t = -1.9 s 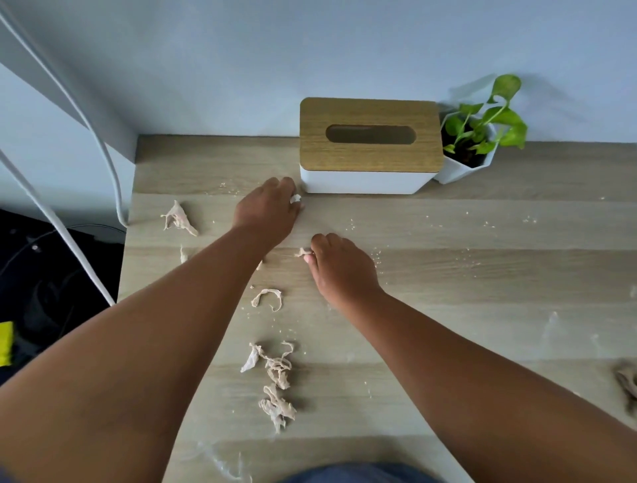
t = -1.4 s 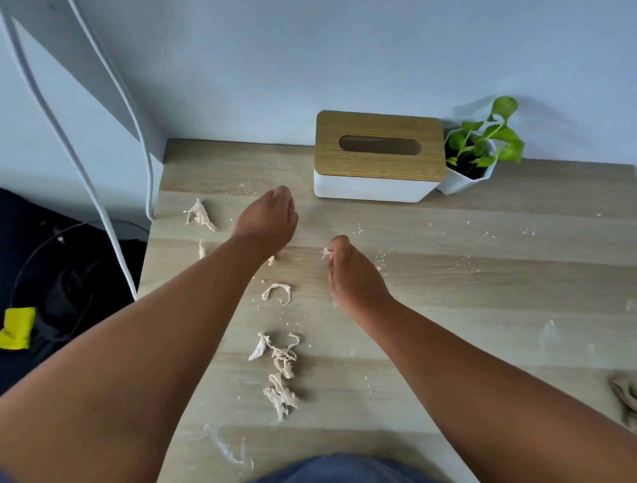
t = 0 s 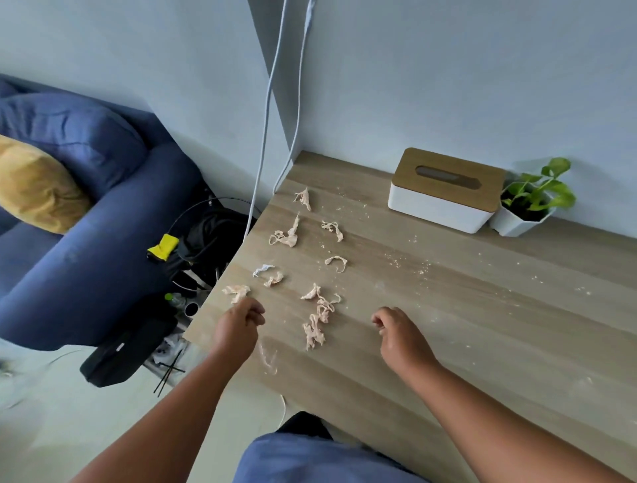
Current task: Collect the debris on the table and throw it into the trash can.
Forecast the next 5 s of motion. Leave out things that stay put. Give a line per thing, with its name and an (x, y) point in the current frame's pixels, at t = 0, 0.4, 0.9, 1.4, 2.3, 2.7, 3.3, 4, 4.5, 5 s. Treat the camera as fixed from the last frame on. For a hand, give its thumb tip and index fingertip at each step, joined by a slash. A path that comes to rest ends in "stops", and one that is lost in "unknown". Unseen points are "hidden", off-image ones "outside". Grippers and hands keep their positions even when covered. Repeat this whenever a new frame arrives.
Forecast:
tangled beige tissue clump: (316, 328) (316, 328) (320, 320) (332, 312) hidden hidden hidden hidden hidden hidden
left hand: (240, 327)/(261, 316) (240, 288)/(240, 289) (248, 294)/(239, 294) (246, 279)/(232, 291) (275, 277)/(253, 269) (277, 278)/(263, 272) (261, 278)/(262, 271) (270, 255)/(272, 255) (274, 247)/(288, 245) (293, 232)/(292, 227)
right hand: (394, 337)/(375, 328) (346, 316)/(346, 307) (308, 339)/(334, 309) (347, 339)/(340, 324) (320, 298)/(333, 304) (309, 305)/(325, 295) (331, 298)/(330, 296) (338, 285)/(337, 285) (352, 277)/(345, 273) (338, 260)/(348, 259)

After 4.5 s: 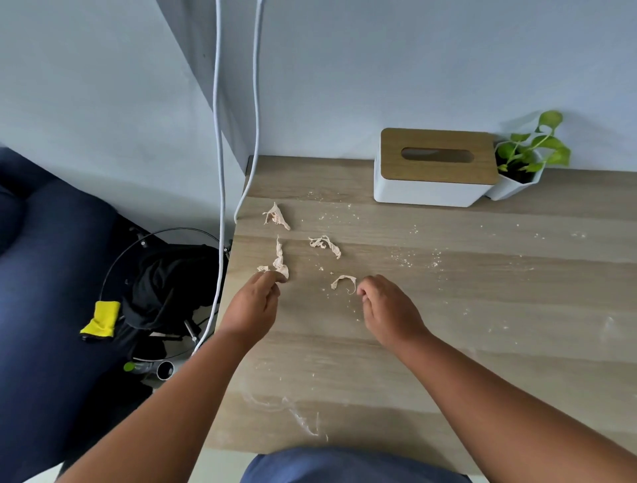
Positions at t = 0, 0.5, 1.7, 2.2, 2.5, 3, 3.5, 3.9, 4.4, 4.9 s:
triangular beige tissue scrap: (277, 216) (277, 216) (277, 216) (277, 216) (277, 216) (277, 216) (278, 215) (279, 227) (281, 244) (282, 263)
left hand: (268, 292)/(283, 283) (284, 265)/(278, 258) (268, 259)/(271, 256) (269, 254)/(278, 241) (281, 249)/(280, 257) (288, 236)/(277, 247) (293, 223)/(271, 203) (282, 220)/(272, 226) (272, 245)/(276, 239) (268, 267)/(276, 265)
right hand: (373, 299)/(363, 296) (348, 283)/(357, 277) (355, 266)/(358, 267) (355, 273)/(352, 270) (347, 264)/(353, 270) (341, 252)/(348, 256) (328, 256)/(344, 245) (345, 251)/(350, 254) (354, 253)/(358, 258) (337, 263)/(353, 271)

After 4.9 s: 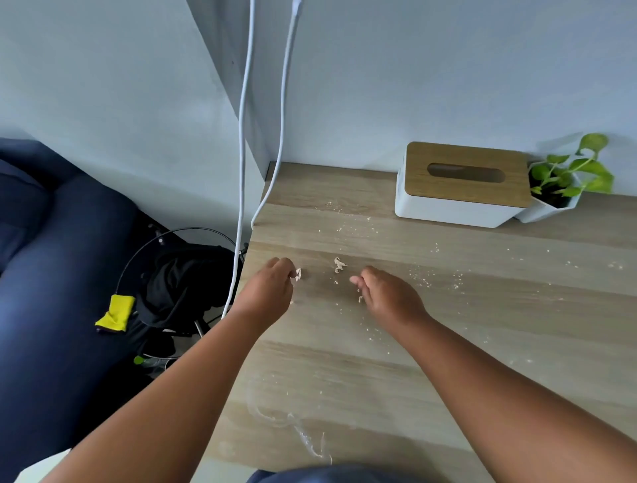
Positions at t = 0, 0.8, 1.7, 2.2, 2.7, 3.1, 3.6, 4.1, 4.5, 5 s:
triangular beige tissue scrap: (298, 274) (296, 273) (309, 310) (318, 335) (412, 395) outside outside outside outside outside
left hand: (283, 278)/(291, 276) (306, 280)/(290, 270) (281, 286)/(287, 283) (305, 315)/(318, 309) (419, 352)/(415, 366) (565, 442)/(549, 466) outside outside outside outside
right hand: (354, 279)/(369, 289) (339, 270)/(355, 262) (358, 282)/(355, 285) (413, 351)/(403, 361) (520, 412)/(516, 428) outside outside outside outside outside

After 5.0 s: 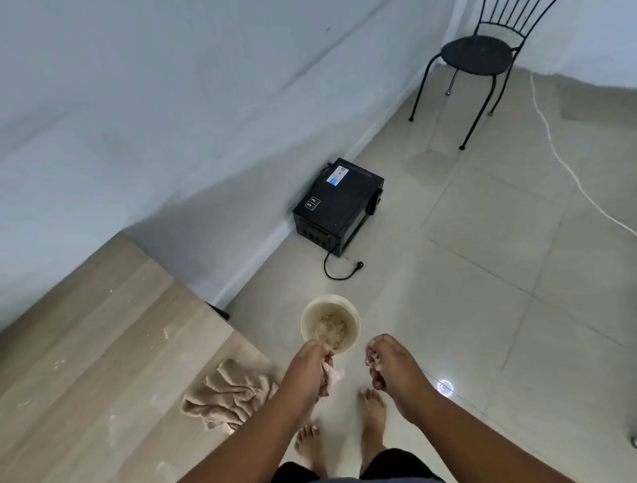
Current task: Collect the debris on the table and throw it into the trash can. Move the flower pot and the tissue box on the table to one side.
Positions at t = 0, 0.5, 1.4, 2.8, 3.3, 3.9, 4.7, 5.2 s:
triangular beige tissue scrap: (332, 374) (347, 333) (341, 327) hidden hidden hidden hidden hidden
left hand: (326, 354)/(330, 361) (335, 324)/(337, 324) (336, 329)/(337, 324) (320, 324)/(319, 321) (324, 328)/(326, 329) (307, 320)/(309, 315) (194, 411)/(193, 407) outside
right hand: (373, 350)/(366, 355) (375, 321)/(369, 321) (358, 319)/(351, 319) (345, 316)/(344, 312) (352, 320)/(348, 318) (346, 305)/(340, 302) (244, 359)/(239, 362) (146, 456)/(143, 462)

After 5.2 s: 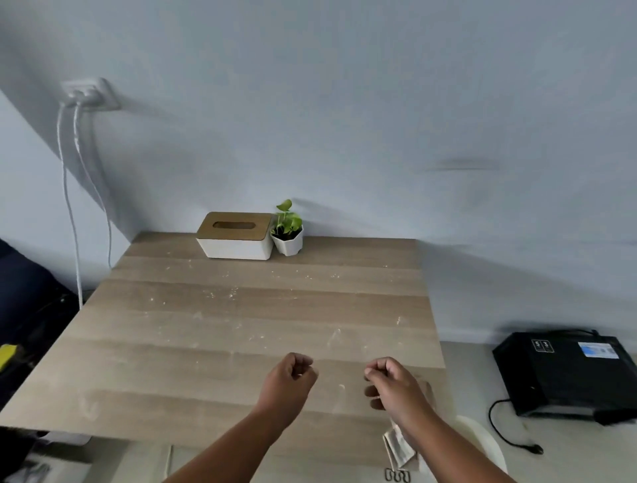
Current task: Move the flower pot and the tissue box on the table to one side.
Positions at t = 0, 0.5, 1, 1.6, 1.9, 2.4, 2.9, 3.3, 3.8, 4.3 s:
small green plant in white pot: (288, 235) (288, 235) (288, 235) (288, 235) (288, 235) (286, 238) (286, 238) (286, 238) (294, 237) (316, 236)
left hand: (313, 371)/(311, 367) (241, 319)/(239, 315) (244, 264)/(242, 257) (253, 243)/(253, 230) (254, 241)/(256, 234) (262, 230)/(262, 221) stops
right hand: (370, 375)/(366, 376) (300, 333)/(298, 333) (286, 286)/(302, 275) (285, 260)/(309, 250) (282, 256)/(309, 244) (279, 246)/(300, 233) (280, 245)/(301, 231) (282, 247)/(301, 232) (289, 246)/(308, 232) (310, 248)/(329, 234)

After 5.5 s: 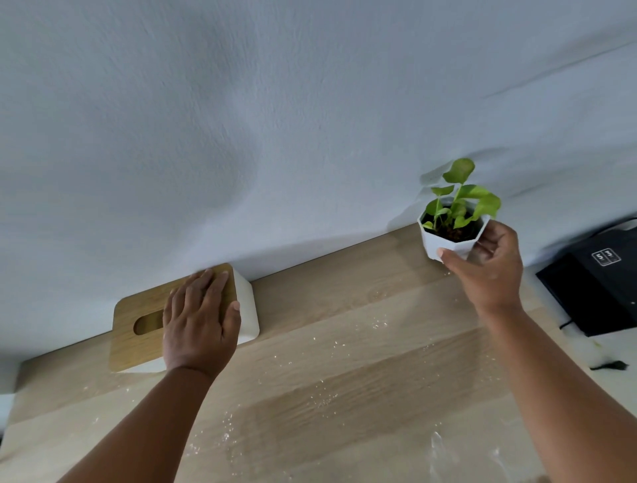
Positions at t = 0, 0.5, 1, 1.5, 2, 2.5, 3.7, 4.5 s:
white tissue box with wooden lid: (182, 319) (182, 319) (182, 319) (182, 319) (182, 319) (182, 319) (195, 320) (297, 288)
left hand: (231, 303)/(220, 276) (232, 305)/(221, 276) (232, 305)/(220, 277) (233, 305)/(221, 277) (233, 308)/(222, 281) (140, 352)/(123, 333) (137, 366)/(129, 329) (241, 328)/(229, 294)
right hand: (440, 251)/(477, 222) (443, 248)/(478, 222) (442, 249)/(478, 223) (439, 253)/(485, 221) (361, 332)/(400, 295) (230, 344)/(247, 315) (227, 333)/(255, 289) (345, 302)/(360, 261)

